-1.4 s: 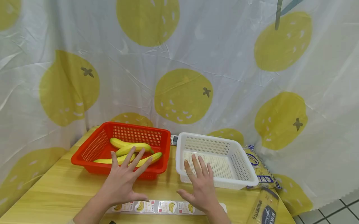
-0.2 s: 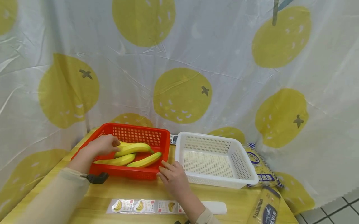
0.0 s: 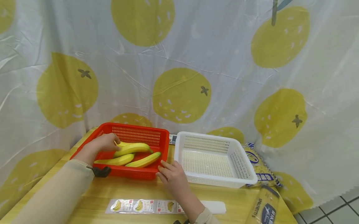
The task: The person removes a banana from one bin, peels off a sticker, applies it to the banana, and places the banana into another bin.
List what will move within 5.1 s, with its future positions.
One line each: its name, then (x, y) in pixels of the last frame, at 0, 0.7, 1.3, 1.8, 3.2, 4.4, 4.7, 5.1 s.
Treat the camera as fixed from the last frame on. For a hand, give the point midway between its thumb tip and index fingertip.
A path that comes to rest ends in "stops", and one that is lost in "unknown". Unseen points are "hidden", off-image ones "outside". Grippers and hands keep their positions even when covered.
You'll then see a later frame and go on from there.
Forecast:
yellow banana: (134, 147) (135, 147) (135, 144) (133, 139) (153, 190) stops
white strip of banana stickers: (165, 207) (165, 207) (165, 207) (165, 207) (179, 218) (179, 219) (180, 220) (181, 216)
banana label sticker: (122, 205) (122, 205) (122, 205) (122, 205) (134, 219) (137, 219) outside (140, 221)
left hand: (115, 148) (116, 153) (119, 148) (116, 145) (134, 193) (132, 221) (136, 219) (140, 214)
right hand: (152, 172) (152, 171) (153, 172) (153, 171) (185, 218) (163, 209) (149, 213) (146, 213)

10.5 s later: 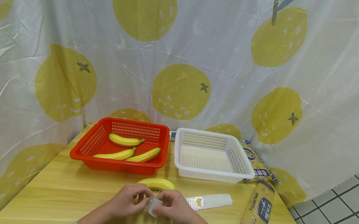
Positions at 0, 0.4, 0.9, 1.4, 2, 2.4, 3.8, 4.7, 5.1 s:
left hand: (147, 201) (147, 200) (147, 200) (147, 199) (144, 198) (144, 196) (143, 193) (143, 192) (142, 189)

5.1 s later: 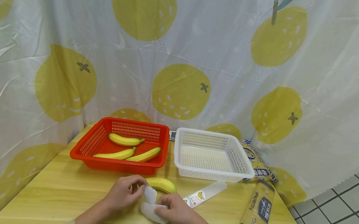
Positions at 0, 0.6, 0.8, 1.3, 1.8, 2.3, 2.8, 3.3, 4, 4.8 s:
banana label sticker: (150, 194) (152, 187) (152, 187) (156, 189) stops
left hand: (142, 188) (142, 185) (142, 186) (144, 192) (147, 188) (148, 186) (146, 190) (146, 193) (146, 190) (150, 192)
right hand: (151, 213) (149, 209) (151, 202) (159, 187) (158, 189) (158, 188) (157, 191) (157, 194) (158, 192) (152, 191)

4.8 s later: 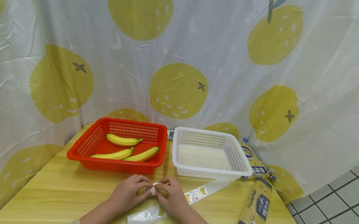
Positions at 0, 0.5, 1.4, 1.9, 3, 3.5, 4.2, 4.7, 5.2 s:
yellow banana: (153, 189) (152, 189) (152, 189) (162, 189) (185, 186) (203, 178) (201, 132) (197, 142) (194, 146)
banana label sticker: (152, 190) (150, 189) (153, 188) (162, 187) (185, 185) (203, 178) (200, 132) (197, 140) (194, 145)
left hand: (148, 192) (148, 191) (144, 192) (147, 187) (173, 165) stops
right hand: (151, 191) (150, 189) (154, 189) (175, 190) (202, 189) (223, 180) (215, 133) (210, 143) (209, 149)

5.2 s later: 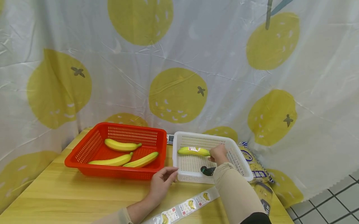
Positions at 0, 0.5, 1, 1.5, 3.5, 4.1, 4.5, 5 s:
yellow banana: (113, 162) (113, 162) (113, 162) (113, 162) hidden (126, 155) (126, 153) (142, 173)
right hand: (209, 153) (206, 154) (206, 148) (187, 142) (154, 171) (154, 171) (154, 172) (168, 182)

